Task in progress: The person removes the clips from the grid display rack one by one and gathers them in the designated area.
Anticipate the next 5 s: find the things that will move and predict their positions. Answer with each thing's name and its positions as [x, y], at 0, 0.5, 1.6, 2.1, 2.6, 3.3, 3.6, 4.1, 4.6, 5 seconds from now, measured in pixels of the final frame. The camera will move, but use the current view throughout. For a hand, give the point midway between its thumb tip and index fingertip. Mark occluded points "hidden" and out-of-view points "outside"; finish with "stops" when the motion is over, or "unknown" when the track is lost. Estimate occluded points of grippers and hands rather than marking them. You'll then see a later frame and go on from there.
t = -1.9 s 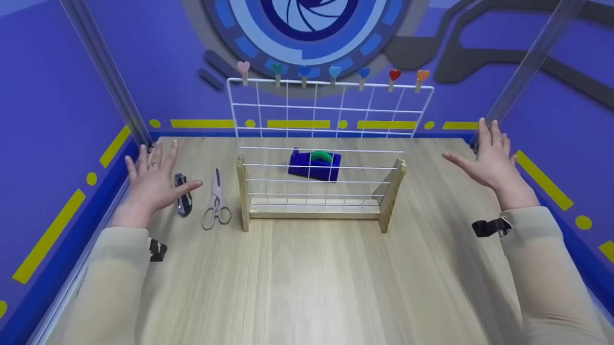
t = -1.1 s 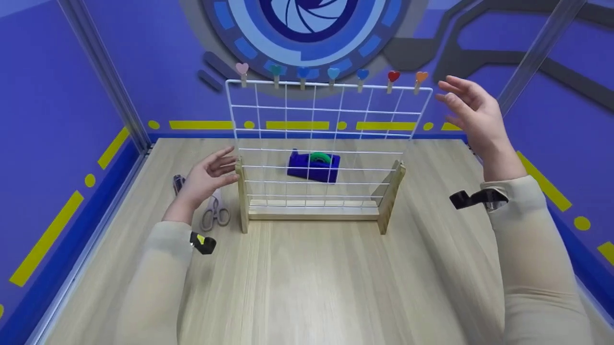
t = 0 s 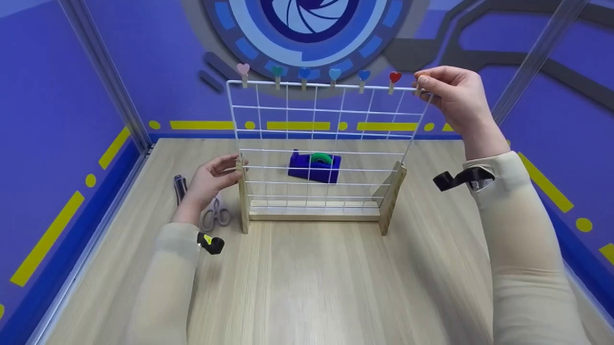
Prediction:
orange heart clip: [420, 82] [420, 82] [415, 124] [376, 180] [342, 217] [326, 243] [326, 247] stops
right hand: [419, 82] [419, 81] [418, 124] [378, 182] [343, 219] [326, 244] [326, 248] [327, 249] [328, 247] [332, 243]

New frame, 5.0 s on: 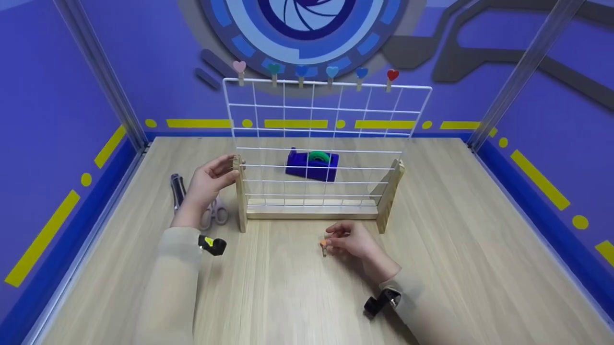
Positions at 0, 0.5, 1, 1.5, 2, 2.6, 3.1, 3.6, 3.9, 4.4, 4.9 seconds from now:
red heart clip: [391, 79] [391, 79] [391, 79] [391, 79] [390, 79] [390, 79] [398, 71] [401, 87] [388, 122] [359, 186] [344, 223]
right hand: [330, 241] [348, 214] [388, 148] [419, 68] [390, 78] [390, 81] [401, 70] [401, 86] [388, 122] [361, 187] [344, 223]

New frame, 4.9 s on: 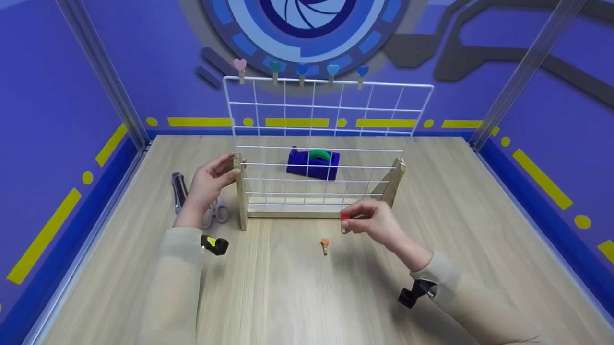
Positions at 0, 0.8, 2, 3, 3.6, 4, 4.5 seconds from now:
red heart clip: [344, 221] [334, 244] stops
right hand: [345, 222] [336, 245] [337, 243] [370, 166] [385, 71] [369, 63] [362, 77]

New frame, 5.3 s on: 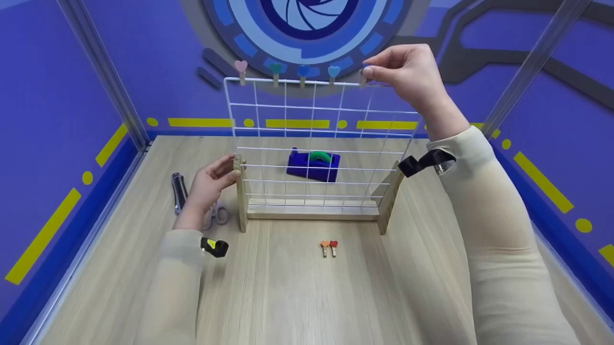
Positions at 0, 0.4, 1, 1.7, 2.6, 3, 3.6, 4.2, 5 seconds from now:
blue heart clip: [365, 76] [369, 71] [368, 103] [365, 157] [349, 226] [345, 243] stops
right hand: [367, 73] [371, 69] [370, 104] [367, 158] [350, 228] [349, 243] [345, 247] [347, 245] [362, 184]

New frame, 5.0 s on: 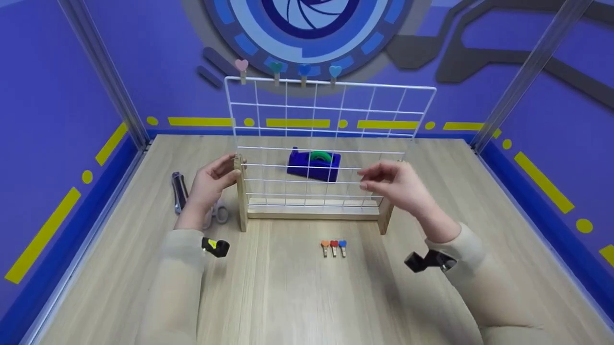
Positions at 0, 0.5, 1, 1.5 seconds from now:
right hand: [363, 184] [367, 114] [352, 62] [337, 69]

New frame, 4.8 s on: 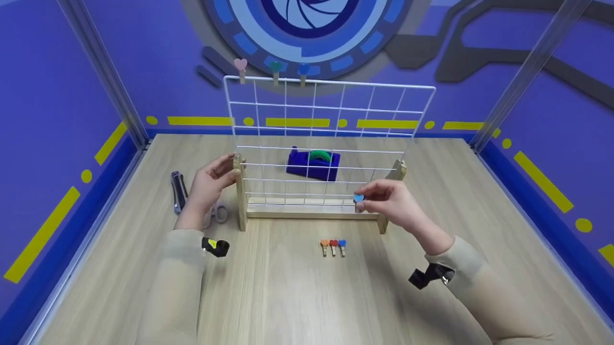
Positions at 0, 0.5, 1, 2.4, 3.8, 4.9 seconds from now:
light blue heart clip: [358, 202] [355, 232] [352, 247] stops
right hand: [359, 203] [357, 233] [355, 245] [357, 239] [344, 121] [305, 71]

